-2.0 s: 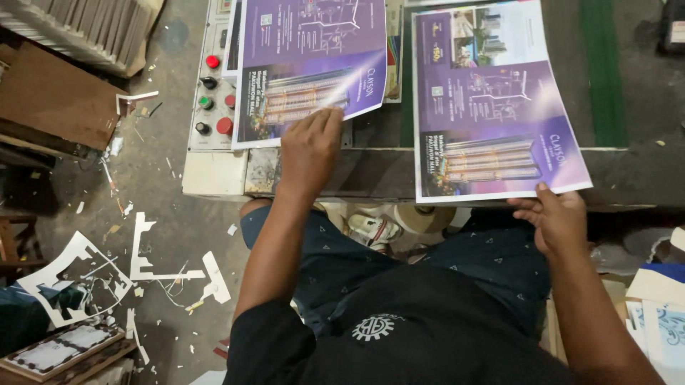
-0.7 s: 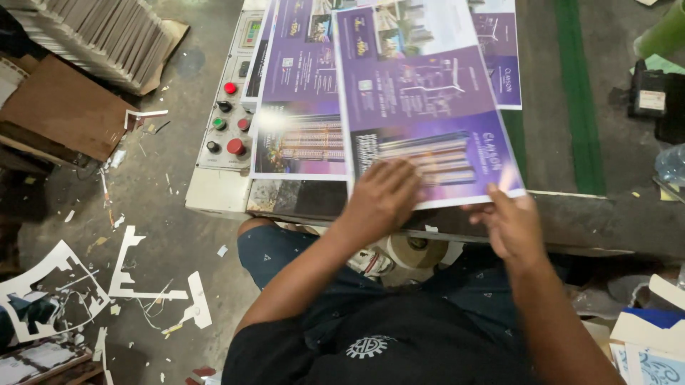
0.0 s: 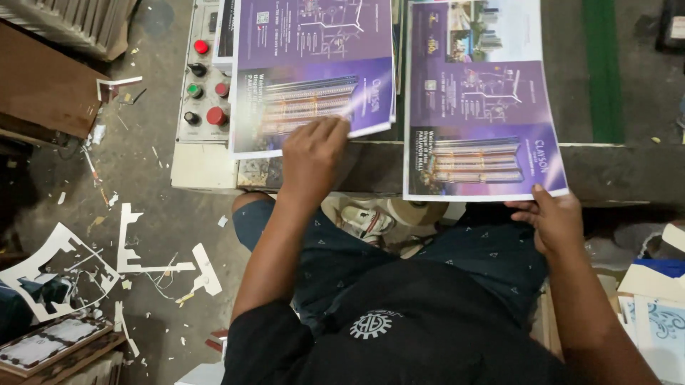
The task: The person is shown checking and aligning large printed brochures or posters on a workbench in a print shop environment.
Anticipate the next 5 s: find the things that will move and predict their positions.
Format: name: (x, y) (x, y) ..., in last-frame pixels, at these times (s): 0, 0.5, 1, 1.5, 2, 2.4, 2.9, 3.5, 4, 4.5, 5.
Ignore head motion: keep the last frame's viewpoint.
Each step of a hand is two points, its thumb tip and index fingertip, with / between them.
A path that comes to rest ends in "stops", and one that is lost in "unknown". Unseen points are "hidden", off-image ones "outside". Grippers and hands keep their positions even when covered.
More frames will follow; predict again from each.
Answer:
purple brochure sheet: (478, 94) (468, 27) outside outside hidden hidden hidden hidden hidden hidden hidden
purple brochure sheet: (314, 59) (308, 40) (358, 56) (465, 71) (473, 86) (466, 38) outside outside hidden hidden hidden
purple brochure sheet: hidden (372, 127) (372, 127) (299, 50) (310, 54) (307, 46) (352, 55) (443, 101) (446, 104) (436, 23) (436, 23)
purple brochure sheet: hidden hidden hidden hidden hidden hidden (241, 26) (282, 35) (285, 40) (271, 17) (376, 62)
left hand: (343, 136)/(343, 119) (329, 134)/(332, 113) (417, 161)/(420, 135) (363, 159)/(351, 117) (340, 130)/(341, 117) (345, 132)/(342, 118) (426, 160)/(423, 143) (348, 78)/(315, 35) (321, 58)/(321, 58) (313, 69)/(312, 72) (444, 185)/(442, 161)
right hand: (536, 184)/(530, 181) (518, 105)/(512, 108) (449, 157)/(441, 144) (551, 170)/(547, 167) (535, 174)/(531, 168) (524, 107)/(518, 110) (453, 167)/(443, 151) (542, 187)/(537, 182) (529, 161)/(525, 155) (520, 113)/(518, 106) (461, 160)/(453, 151)

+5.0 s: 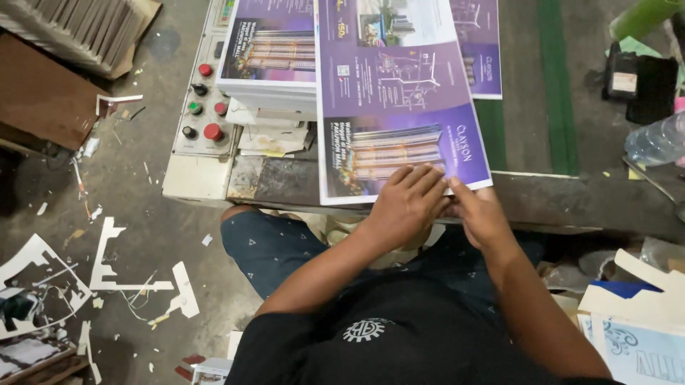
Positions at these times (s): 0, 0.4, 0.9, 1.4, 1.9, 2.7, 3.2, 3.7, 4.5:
purple brochure sheet: (394, 86) (456, 124) (466, 119) (456, 61) (492, 30) hidden hidden hidden hidden
purple brochure sheet: (271, 37) (271, 37) (308, 39) (321, 13) (433, 45) (477, 121) (458, 72) (477, 31) hidden
purple brochure sheet: hidden hidden hidden hidden (296, 10) (325, 37) (320, 29) (381, 67) (467, 126)
purple brochure sheet: hidden hidden hidden hidden hidden hidden hidden (277, 12) (319, 44)
left hand: (443, 200)/(443, 177) (356, 112)/(352, 90) (334, 90)/(329, 80) (334, 83)/(328, 84) (438, 177)/(433, 167) (352, 110)/(338, 89) (341, 107)/(337, 99) (430, 164)/(428, 151) (333, 113)/(335, 90)
right hand: (456, 181)/(449, 174) (526, 207)/(522, 203) (514, 196)/(508, 195) (490, 131)/(486, 133) (437, 184)/(427, 175) (515, 220)/(509, 216) (489, 150)/(485, 147) (439, 175)/(431, 166) (518, 207)/(515, 201)

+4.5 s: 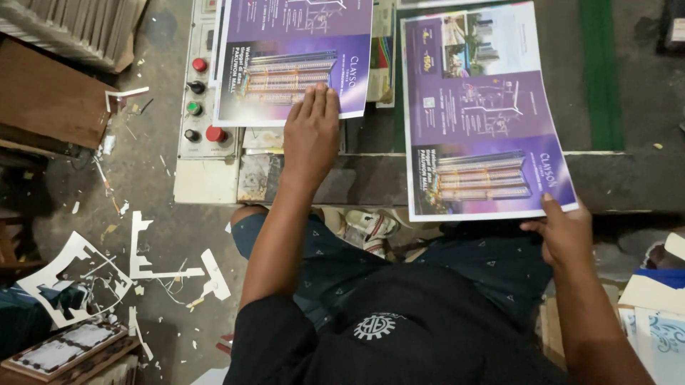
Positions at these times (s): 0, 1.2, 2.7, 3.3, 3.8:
purple brochure sheet: (482, 109) outside hidden hidden hidden
purple brochure sheet: (294, 45) (423, 57) (481, 39) (481, 39) hidden
purple brochure sheet: hidden (295, 13) (324, 38) (448, 85) (491, 105)
purple brochure sheet: hidden hidden hidden (317, 10) (304, 22)
left hand: (327, 112)/(326, 86) (446, 184)/(443, 147) (344, 131)/(350, 118) (374, 133)/(366, 110) (325, 108)/(324, 88)
right hand: (547, 193)/(544, 186) (461, 158)/(449, 154) (495, 156)/(493, 144) (526, 169)/(518, 165) (548, 188)/(543, 186)

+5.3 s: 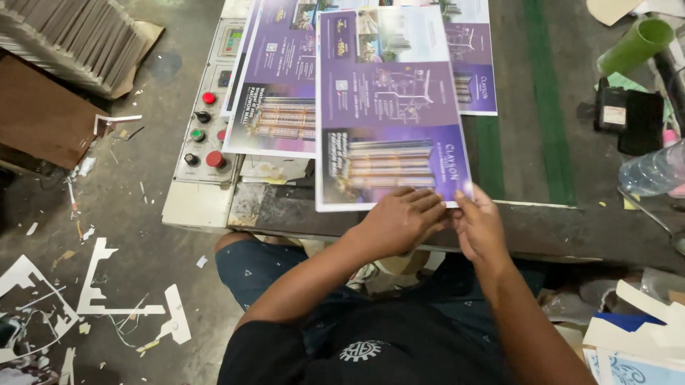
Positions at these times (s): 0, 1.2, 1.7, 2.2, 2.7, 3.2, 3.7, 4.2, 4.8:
purple brochure sheet: (391, 105) (450, 92) (457, 52) (457, 52) hidden hidden hidden hidden hidden
purple brochure sheet: (278, 70) (318, 83) (360, 80) (373, 78) (462, 109) (442, 94) (431, 57) (431, 57) hidden
purple brochure sheet: hidden hidden (257, 79) (257, 79) (305, 68) (303, 79) (298, 79) (425, 109) (444, 119)
purple brochure sheet: hidden hidden hidden hidden hidden hidden (340, 157) (340, 157) (312, 82)
left hand: (435, 222)/(437, 202) (345, 155)/(342, 139) (389, 168)/(390, 153) (373, 191)/(371, 175) (331, 163)/(325, 142) (322, 155)/(325, 141) (317, 144)/(322, 136) (374, 189)/(371, 168) (329, 155)/(330, 145)
right hand: (460, 192)/(452, 185) (508, 152)/(511, 143) (421, 194)/(413, 180) (435, 178)/(426, 176) (511, 205)/(508, 201) (488, 160)/(484, 157) (443, 187)/(441, 178) (476, 208)/(471, 204) (482, 204)/(479, 201)

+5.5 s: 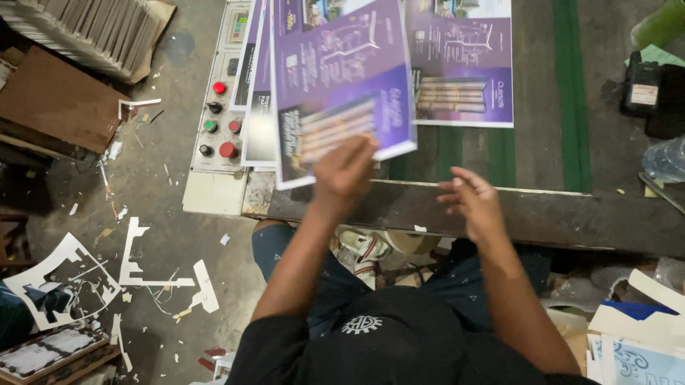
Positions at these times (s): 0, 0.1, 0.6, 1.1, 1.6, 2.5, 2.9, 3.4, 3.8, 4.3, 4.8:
purple brochure sheet: (340, 70) (364, 81) (463, 98) (465, 102) (461, 68) hidden hidden hidden hidden hidden hidden
purple brochure sheet: (259, 91) (259, 91) (320, 71) (330, 70) (328, 72) (486, 113) (466, 108) (472, 72) (472, 72) hidden hidden
purple brochure sheet: hidden hidden hidden hidden (376, 139) (330, 73) (331, 77) (330, 79) (391, 97) (468, 122) (466, 128)
purple brochure sheet: hidden hidden hidden hidden hidden hidden hidden (268, 60) (268, 60) (310, 60) (329, 61)
left hand: (370, 153)/(372, 141) (405, 171)/(407, 155) (366, 163)/(355, 135) (346, 148)/(348, 134) (335, 137)/(339, 124) (361, 161)/(351, 132) (347, 143)/(348, 133) (354, 153)/(355, 143) (443, 200)/(435, 182) (362, 124)/(335, 88) (346, 128)/(345, 125)
right hand: (460, 179)/(457, 169) (441, 186)/(434, 172) (523, 199)/(518, 190) (508, 194)/(502, 191) (499, 170)/(500, 161) (528, 210)/(522, 205) (503, 203)/(497, 202) (503, 185)/(506, 175) (450, 193)/(439, 187) (526, 214)/(522, 209) (514, 217)/(509, 215)

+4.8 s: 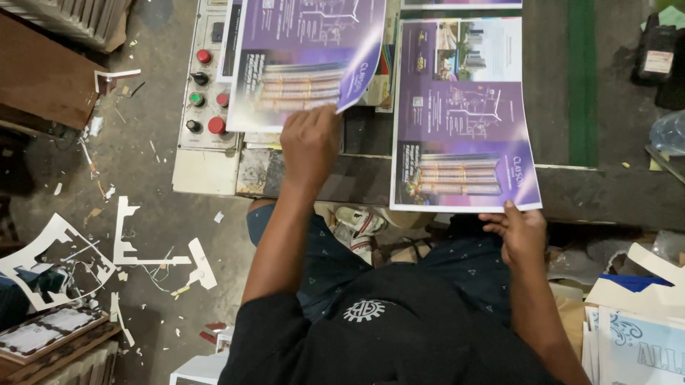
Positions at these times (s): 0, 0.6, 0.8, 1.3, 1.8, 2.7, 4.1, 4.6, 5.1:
purple brochure sheet: (462, 112) (464, 46) (464, 46) (464, 46) (464, 46) hidden hidden hidden hidden
purple brochure sheet: (308, 45) (313, 55) (341, 77) (416, 98) (486, 113) (464, 30) hidden hidden hidden
purple brochure sheet: hidden (233, 53) (233, 53) (233, 53) (298, 36) (298, 20) (458, 111) (472, 55) (472, 55)
purple brochure sheet: hidden hidden hidden hidden hidden hidden (302, 38) (314, 34) (387, 78)
left hand: (334, 112)/(332, 108) (350, 137)/(347, 127) (396, 159)/(391, 151) (397, 143)/(391, 132) (353, 107)/(338, 83) (328, 103)/(335, 90) (344, 98)/(339, 89) (353, 117)/(354, 112) (439, 201)/(441, 184)
right hand: (509, 201)/(503, 198) (497, 163)/(498, 149) (458, 183)/(455, 167) (488, 183)/(484, 174) (537, 198)/(533, 193) (507, 129)/(504, 124) (504, 173)/(497, 171) (496, 162)/(497, 153) (466, 186)/(444, 185)

